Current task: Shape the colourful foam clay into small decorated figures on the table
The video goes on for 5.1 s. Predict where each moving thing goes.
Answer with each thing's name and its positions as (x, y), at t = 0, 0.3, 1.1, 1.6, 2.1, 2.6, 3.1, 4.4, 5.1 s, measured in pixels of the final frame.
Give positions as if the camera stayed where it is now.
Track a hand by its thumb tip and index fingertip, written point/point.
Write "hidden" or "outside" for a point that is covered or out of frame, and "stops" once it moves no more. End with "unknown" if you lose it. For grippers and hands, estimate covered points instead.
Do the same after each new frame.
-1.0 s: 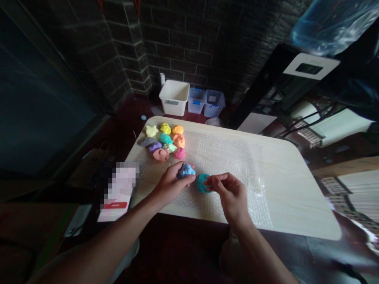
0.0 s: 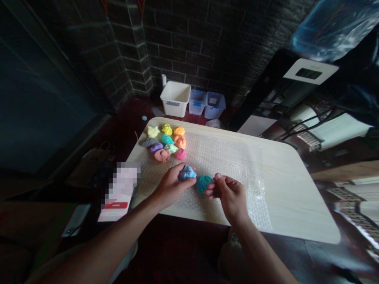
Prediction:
light blue foam clay lump: (187, 174) (187, 174) (182, 170) (179, 166) (176, 165) stops
left hand: (196, 178)/(195, 171) (195, 179)/(195, 171) (186, 172)/(184, 165) (184, 171)/(187, 157) (204, 185)/(203, 192) (202, 185)/(201, 192) stops
right hand: (216, 174)/(213, 182) (223, 171)/(215, 186) (218, 174)/(214, 184) (208, 180)/(208, 183) (213, 176)/(209, 190) (205, 184)/(203, 184) (212, 178)/(208, 195) (203, 189)/(207, 188) (215, 178)/(207, 189)

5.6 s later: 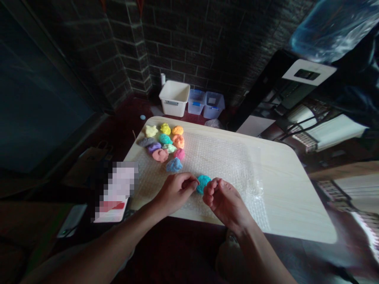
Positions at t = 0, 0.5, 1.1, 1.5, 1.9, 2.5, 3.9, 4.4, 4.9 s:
right hand: (219, 180)/(211, 189) (218, 176)/(219, 194) (209, 187)/(202, 188) (214, 187)/(210, 195) (214, 184)/(207, 195) (215, 184)/(214, 197) (209, 187)/(205, 184) (210, 186)/(209, 187) (212, 185)/(210, 193)

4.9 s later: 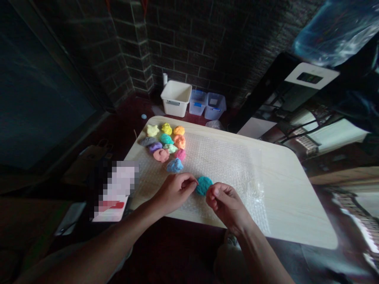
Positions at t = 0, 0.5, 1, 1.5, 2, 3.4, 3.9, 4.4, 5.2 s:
right hand: (213, 186)/(211, 194) (208, 191)/(208, 193) (213, 181)/(210, 195) (214, 185)/(209, 192) (209, 194)/(214, 196) (204, 200)/(208, 196) (203, 200)/(205, 192) (214, 183)/(207, 198) (214, 183)/(210, 194)

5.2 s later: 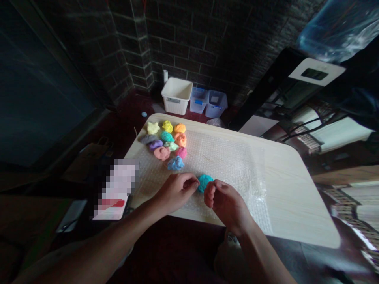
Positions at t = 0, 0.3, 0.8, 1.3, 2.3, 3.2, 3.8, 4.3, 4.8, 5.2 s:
right hand: (216, 182)/(212, 194) (209, 195)/(212, 196) (213, 180)/(212, 190) (205, 182)/(202, 179) (210, 181)/(207, 177) (207, 181)/(203, 180) (208, 184)/(203, 180) stops

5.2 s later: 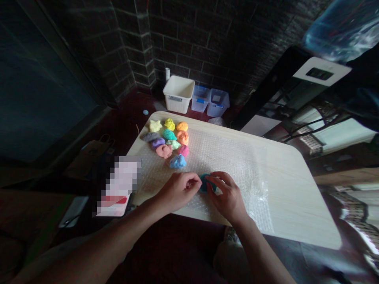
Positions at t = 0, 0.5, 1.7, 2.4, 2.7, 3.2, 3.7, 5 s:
light blue foam clay lump: (178, 162) (178, 162) (178, 162) (178, 162) (178, 162) (178, 162) (178, 162) (194, 181)
left hand: (200, 184)/(202, 188) (201, 183)/(203, 189) (198, 178)/(199, 184) (199, 177)/(198, 182) (200, 176)/(199, 181) (188, 163)/(189, 165) (176, 154)/(178, 154) (200, 184)/(206, 177)
right hand: (210, 184)/(204, 178) (211, 185)/(204, 178) (210, 186)/(203, 177) (210, 187)/(202, 179) (210, 188)/(203, 180) (244, 171)/(240, 167) (256, 169)/(251, 168) (211, 187)/(207, 185)

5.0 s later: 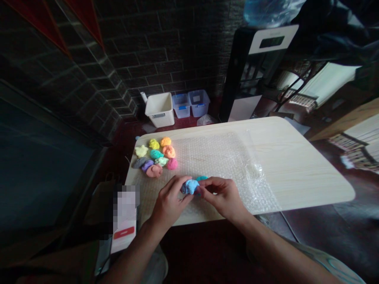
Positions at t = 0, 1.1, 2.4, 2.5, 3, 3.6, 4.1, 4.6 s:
left hand: (190, 189)/(193, 182) (196, 192)/(196, 178) (196, 189)/(194, 178) (195, 190)/(195, 178) (194, 189)/(193, 177) (193, 192)/(198, 181) (198, 191)/(197, 182) (194, 192)/(194, 180)

